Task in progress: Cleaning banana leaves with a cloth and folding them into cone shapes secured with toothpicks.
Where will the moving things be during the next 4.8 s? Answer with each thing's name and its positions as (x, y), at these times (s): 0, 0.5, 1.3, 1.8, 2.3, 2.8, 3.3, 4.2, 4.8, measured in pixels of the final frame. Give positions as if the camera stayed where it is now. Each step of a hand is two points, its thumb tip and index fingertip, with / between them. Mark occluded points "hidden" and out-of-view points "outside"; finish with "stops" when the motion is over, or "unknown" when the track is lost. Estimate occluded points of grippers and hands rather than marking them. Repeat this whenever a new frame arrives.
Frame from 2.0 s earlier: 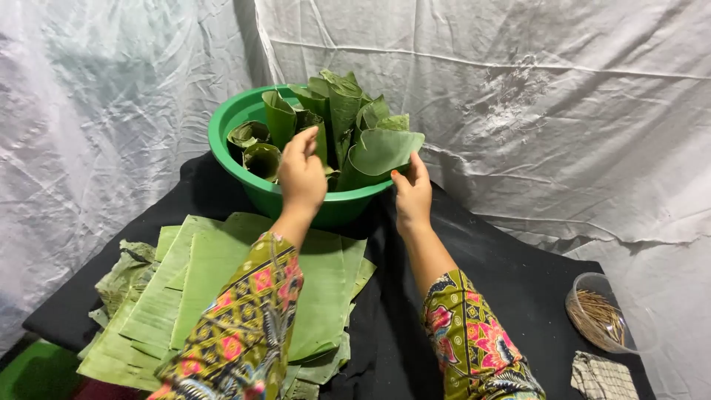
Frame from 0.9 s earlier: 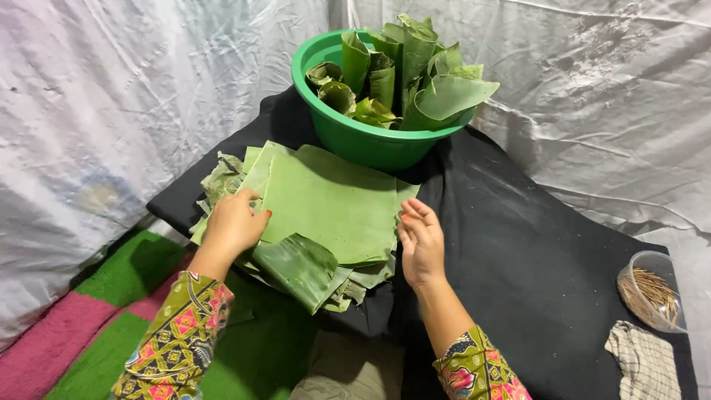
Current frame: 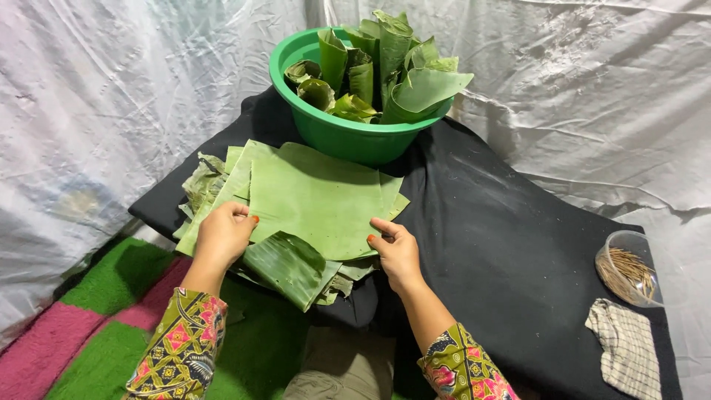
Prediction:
square light green banana leaf: (317, 203) (339, 213) (452, 233) (507, 247) (509, 266) stops
white checkered cloth: (625, 348) (625, 348) (625, 348) (625, 348) (625, 348) (643, 365) (639, 364) (516, 279) (487, 266)
left hand: (254, 223)/(249, 217) (270, 227)/(269, 220) (380, 244)/(380, 236) (440, 252)/(439, 242) (451, 267)/(450, 254) (456, 273)/(454, 242) (457, 273)/(455, 245) (453, 265)/(453, 242) (452, 267)/(448, 240)
right hand: (366, 242)/(372, 222) (393, 253)/(398, 224) (503, 288)/(518, 258) (552, 309)/(574, 283) (559, 321)/(578, 297) (624, 331)/(644, 315) (606, 336)/(631, 323) (488, 267)/(500, 248) (466, 254)/(472, 235)

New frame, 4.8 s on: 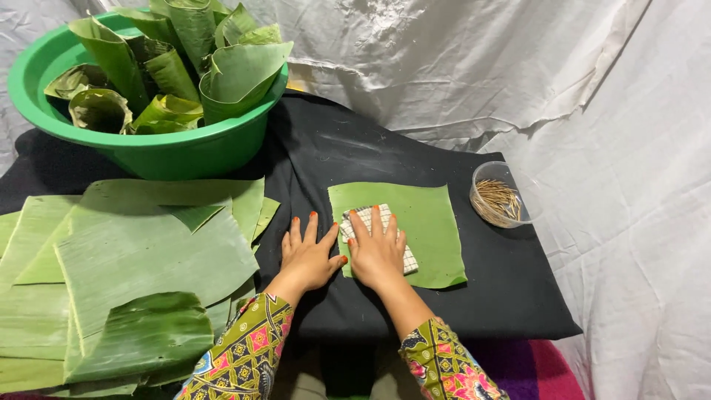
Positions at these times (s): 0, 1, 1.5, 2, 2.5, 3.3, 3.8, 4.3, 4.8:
white checkered cloth: (378, 239) (428, 235) (390, 226) (438, 223) (383, 224) (437, 220) (386, 225) (394, 223) (437, 222)
right hand: (352, 238)/(353, 214) (403, 230)/(407, 208) (365, 227)/(367, 203) (415, 217)/(423, 196) (359, 239)/(352, 215) (413, 218)/(418, 196) (365, 243)/(357, 220) (370, 236)/(368, 212) (412, 222)/(424, 199)

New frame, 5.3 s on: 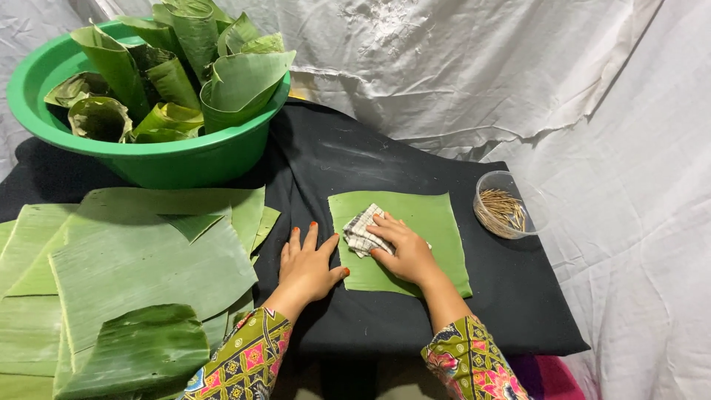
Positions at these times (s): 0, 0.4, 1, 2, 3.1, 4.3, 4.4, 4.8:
white checkered cloth: (383, 236) (412, 221) (390, 216) (429, 216) (396, 224) (398, 246) (412, 247) (450, 247)
right hand: (372, 252)/(365, 228) (399, 226)/(407, 207) (382, 232)/(396, 217) (413, 230)/(430, 210) (389, 248)/(399, 218) (388, 272)/(403, 239) (403, 270)/(417, 240) (449, 270)/(456, 245)

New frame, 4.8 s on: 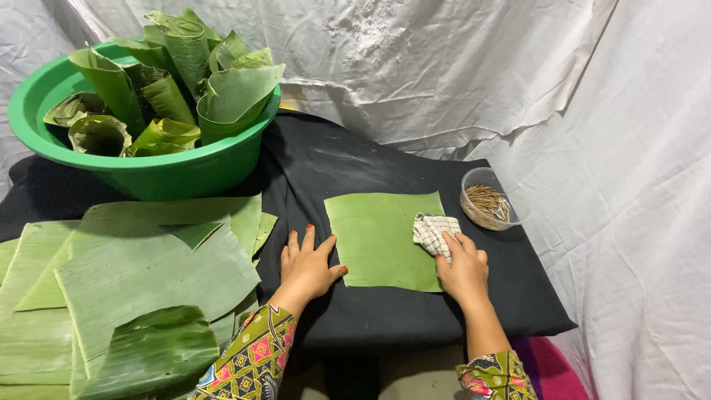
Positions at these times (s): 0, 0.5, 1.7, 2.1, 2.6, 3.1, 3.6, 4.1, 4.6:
white checkered cloth: (439, 238) (398, 234) (400, 242) (398, 239) (405, 238) (357, 234) (368, 237) (387, 240) (353, 237)
left hand: (344, 267)/(331, 238) (343, 267)/(331, 240) (381, 272)/(373, 241) (420, 240)/(408, 219) (428, 240)/(422, 219) (380, 233)/(372, 214) (395, 237)/(384, 216) (409, 243)/(401, 222) (373, 237)/(363, 216)
right hand: (439, 259)/(444, 236) (385, 257)/(396, 230) (433, 260)/(438, 239) stops

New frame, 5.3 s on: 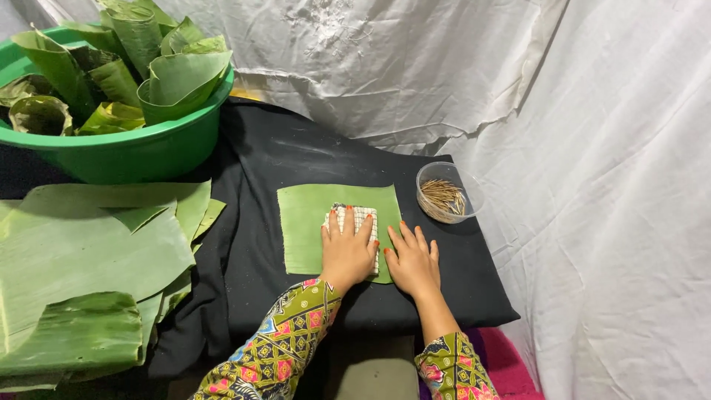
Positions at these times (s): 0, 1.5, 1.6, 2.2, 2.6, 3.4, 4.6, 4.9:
white checkered cloth: (352, 237) (339, 223) (329, 220) (313, 221) (341, 226) (326, 217) (339, 217) (334, 216)
left hand: (376, 241)/(368, 220) (362, 223)/(354, 205) (353, 221)/(344, 202) (339, 222)/(327, 202) (367, 227)/(355, 208) (348, 220)/(339, 201) (364, 229)/(354, 206) (361, 226)/(350, 204)

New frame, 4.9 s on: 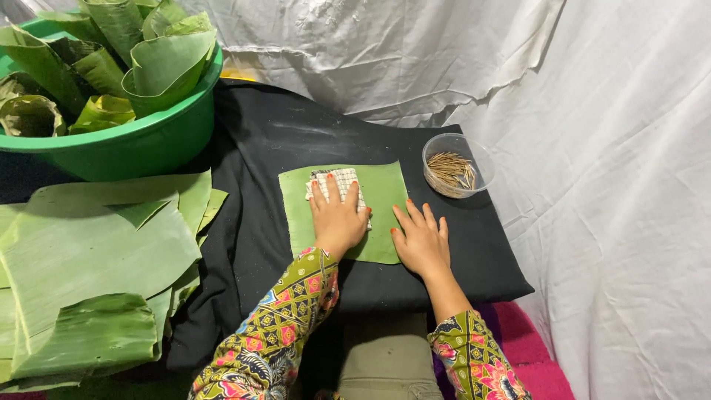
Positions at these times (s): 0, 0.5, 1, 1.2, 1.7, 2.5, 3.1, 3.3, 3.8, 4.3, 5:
white checkered cloth: (338, 199) (356, 206) (324, 203) (313, 202) (327, 203) (323, 206) (323, 208) (350, 213) (337, 214) (311, 210) (354, 216)
left hand: (367, 208)/(354, 186) (384, 218)/(373, 192) (352, 213)/(339, 189) (341, 210)/(327, 187) (360, 211)/(344, 188) (350, 216)/(340, 193) (356, 218)/(340, 194) (384, 226)/(369, 199) (366, 228)/(353, 201) (346, 222)/(330, 196) (380, 233)/(378, 209)

